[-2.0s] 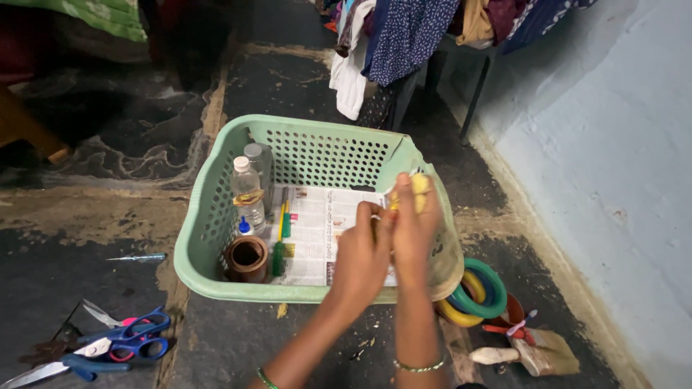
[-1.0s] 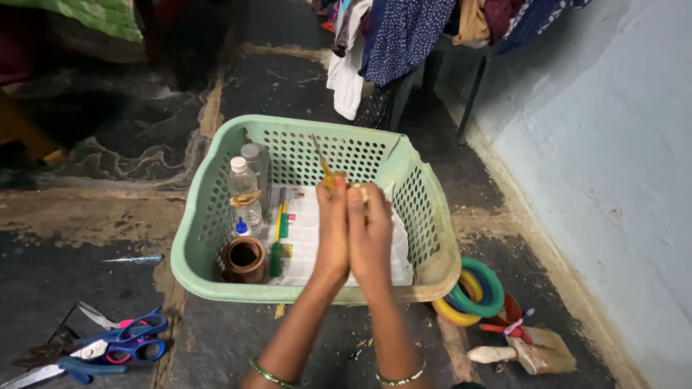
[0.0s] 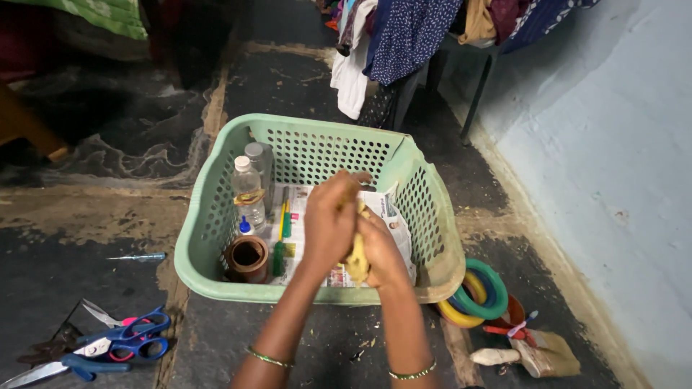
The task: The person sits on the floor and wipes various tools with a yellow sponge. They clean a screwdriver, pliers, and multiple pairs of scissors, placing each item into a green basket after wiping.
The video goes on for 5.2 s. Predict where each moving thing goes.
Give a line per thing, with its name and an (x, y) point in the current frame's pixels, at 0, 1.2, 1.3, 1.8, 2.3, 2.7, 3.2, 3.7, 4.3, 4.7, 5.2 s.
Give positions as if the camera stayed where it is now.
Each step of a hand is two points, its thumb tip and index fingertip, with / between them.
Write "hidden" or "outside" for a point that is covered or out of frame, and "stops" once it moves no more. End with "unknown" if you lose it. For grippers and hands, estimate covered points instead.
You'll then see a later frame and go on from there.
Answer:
yellow sponge cloth: (358, 251) (323, 224) (320, 227) (304, 224) (303, 225) (310, 218) (289, 146) (156, 245) (190, 234) (220, 223) (360, 176)
yellow-handled screwdriver: hidden (310, 217) (309, 224) (293, 216) (287, 212) (283, 216) (289, 209) stops
light blue tester screwdriver: (138, 256) (138, 256) (138, 256) (138, 256) (138, 256) (138, 256) (138, 256) (138, 256) (119, 258) (81, 190) (353, 154)
left hand: (353, 191)/(366, 180) (284, 192)/(277, 194) (287, 197)/(277, 199) (285, 201)/(272, 201) (282, 200)/(269, 200) (278, 197)/(268, 196) (80, 175)/(97, 173) (152, 288)/(133, 271) (135, 267)/(131, 269) (109, 206)/(125, 210) (352, 226)/(336, 208)
right hand: (352, 210)/(338, 210) (306, 217)/(312, 221) (305, 220)/(309, 225) (290, 222)/(302, 221) (290, 220)/(293, 219) (297, 206)/(299, 213) (283, 120)/(283, 124) (126, 233)/(141, 228) (167, 217)/(173, 214) (203, 205)/(207, 201) (328, 168)/(352, 165)

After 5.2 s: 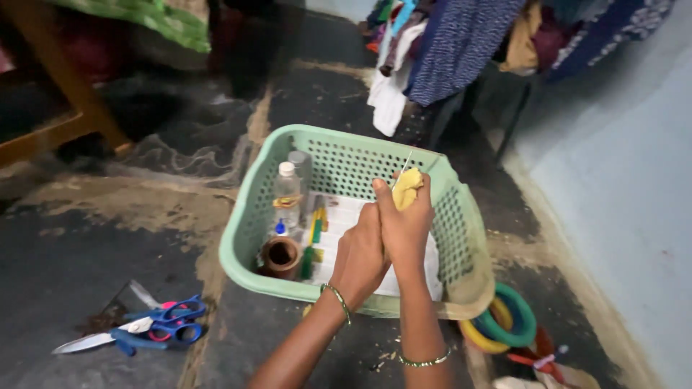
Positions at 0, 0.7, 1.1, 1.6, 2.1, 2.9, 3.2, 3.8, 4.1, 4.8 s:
yellow sponge cloth: (407, 188) (460, 208) (468, 207) (440, 213) (400, 231) (436, 226) (449, 217) (396, 227) (388, 235) (395, 212)
light blue tester screwdriver: (404, 168) (443, 210) (453, 219) (436, 211) (387, 213) (432, 208) (415, 200) (379, 183) (364, 196) (374, 200)
left hand: (395, 235)/(381, 216) (422, 228)/(406, 213) (436, 241)/(432, 247) (419, 216)/(401, 200) (386, 168)/(393, 170) (432, 206)/(430, 193) (438, 210)/(437, 198) (377, 175)/(388, 164) (359, 134)/(370, 139) (383, 176)/(377, 176)
right hand: (377, 179)/(398, 177) (467, 168)/(454, 187) (497, 163)/(475, 185) (426, 189)/(423, 190) (368, 228)/(372, 220) (442, 197)/(437, 195) (437, 209)/(425, 205) (372, 221)/(375, 204) (362, 237)/(368, 232) (369, 210)/(376, 203)

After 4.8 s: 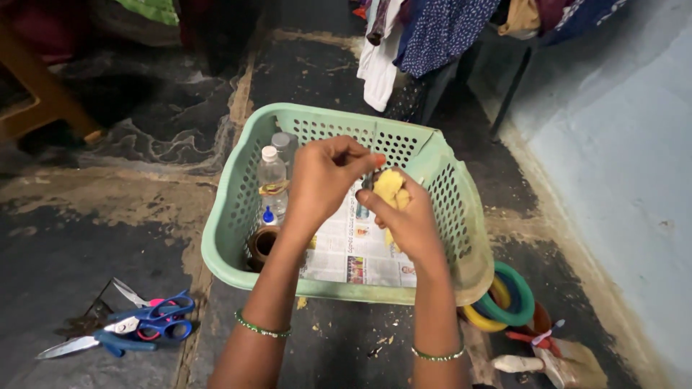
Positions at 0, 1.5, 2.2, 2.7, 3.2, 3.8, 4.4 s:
yellow sponge cloth: (390, 197) (327, 206) (326, 204) (342, 160) (148, 237) (161, 257) (162, 261)
left hand: (376, 158)/(369, 158) (311, 238)/(310, 230) (315, 241)/(313, 227) (326, 200)/(325, 178) (73, 213)/(69, 209) (89, 303)/(90, 304) (78, 295)/(81, 296)
right hand: (362, 196)/(370, 187) (318, 214)/(331, 205) (317, 208)/(326, 205) (335, 148)/(334, 150) (137, 244)/(144, 212) (147, 266)/(154, 243) (145, 270)/(148, 246)

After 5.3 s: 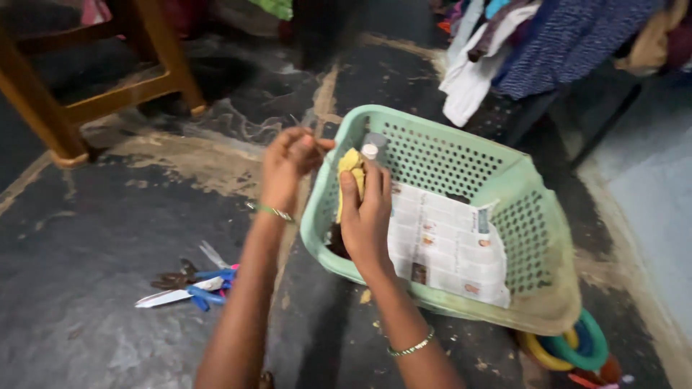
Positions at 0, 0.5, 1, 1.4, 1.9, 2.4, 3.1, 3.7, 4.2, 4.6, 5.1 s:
yellow sponge cloth: (349, 175) (450, 224) (502, 245) (576, 216) (610, 231) (570, 242) (574, 242) (500, 235) (484, 205) (428, 232) (405, 236)
thin rusty metal file: hidden (431, 165) (477, 105) (510, 141) (548, 182) (583, 219) (593, 203) (503, 159) (482, 137) (418, 205) (400, 207)
left hand: (307, 139)/(312, 134) (438, 169)/(450, 168) (491, 126)/(485, 112) (563, 223)/(576, 195) (546, 271)/(557, 254) (548, 233)/(543, 259) (546, 245)/(520, 276) (515, 123)/(516, 131) (490, 139)/(478, 123) (428, 207)/(415, 198) (400, 213)/(397, 212)
right hand: (344, 176)/(357, 156) (446, 190)/(430, 196) (504, 211)/(483, 213) (567, 200)/(561, 195) (603, 218)/(625, 206) (594, 211)/(582, 209) (582, 207)/(582, 201) (490, 212)/(489, 212) (470, 187)/(472, 181) (415, 220)/(414, 222) (402, 229)/(404, 227)

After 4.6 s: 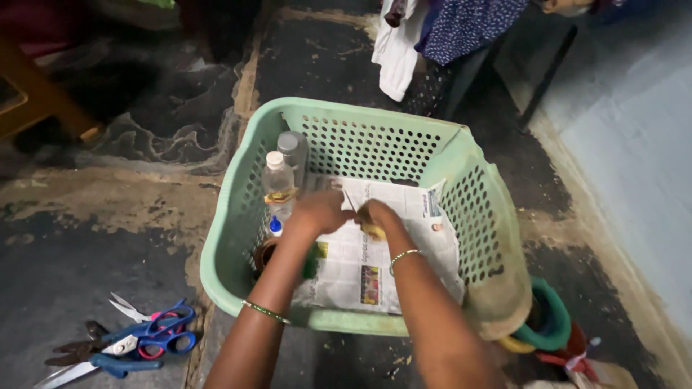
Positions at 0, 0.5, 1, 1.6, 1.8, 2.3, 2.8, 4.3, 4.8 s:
yellow sponge cloth: (372, 228) (354, 232) (338, 211) (363, 186) (346, 168) (157, 285) (168, 302) (513, 214) (542, 239)
thin rusty metal file: (351, 205) (336, 210) (333, 198) (332, 206) stops
pink-handled scissors: (144, 318) (144, 318) (144, 318) (144, 318) (144, 318) (144, 318) (155, 298) (468, 264) (486, 298)
left hand: (355, 213)/(341, 203) (336, 216)/(334, 214) (329, 233)/(320, 227) (344, 214)/(344, 193) (264, 216)/(279, 186) (130, 263)/(114, 264) (163, 298)/(149, 300) (469, 268)/(459, 250) (498, 278)/(479, 281)
right hand: (356, 218)/(356, 220) (349, 226)/(351, 223) (336, 218)/(339, 213) (350, 170)/(353, 175) (343, 148)/(340, 149) (135, 276)/(150, 245) (148, 294)/(157, 270) (521, 179)/(510, 170) (554, 202)/(551, 195)

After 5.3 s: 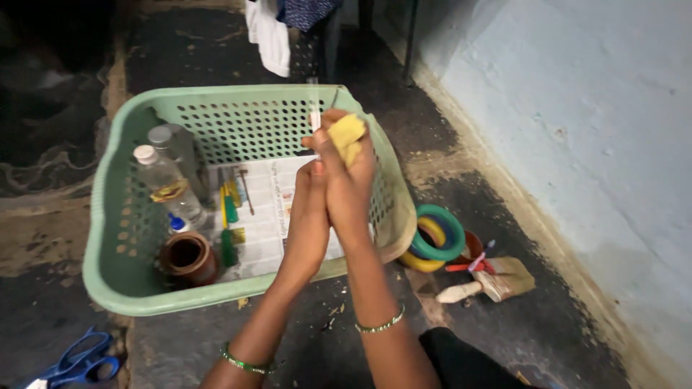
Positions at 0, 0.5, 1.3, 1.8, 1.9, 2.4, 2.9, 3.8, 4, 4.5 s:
yellow sponge cloth: (346, 137) (318, 131) (322, 114) (292, 116) (289, 126) (287, 185) (276, 187) (280, 190) (285, 186) (121, 185)
pink-handled scissors: (317, 140) (288, 167) (289, 98) (268, 119) (269, 132) (274, 190) (266, 190) (262, 197) (257, 198) hidden
left hand: (316, 167)/(332, 161) (286, 171)/(305, 154) (291, 146)/(304, 127) (262, 121)/(266, 120) (266, 136)/(270, 133) (263, 197)/(258, 203) (244, 201)/(244, 193) (250, 202)/(248, 191) (255, 200)/(249, 192) outside/(16, 158)
right hand: (326, 129)/(332, 112) (295, 126)/(305, 105) (298, 104)/(306, 108) (281, 135)/(291, 120) (283, 144)/(291, 125) (288, 202)/(288, 185) (278, 202)/(277, 184) (280, 204)/(287, 186) (268, 191)/(281, 179) (85, 171)/(96, 155)

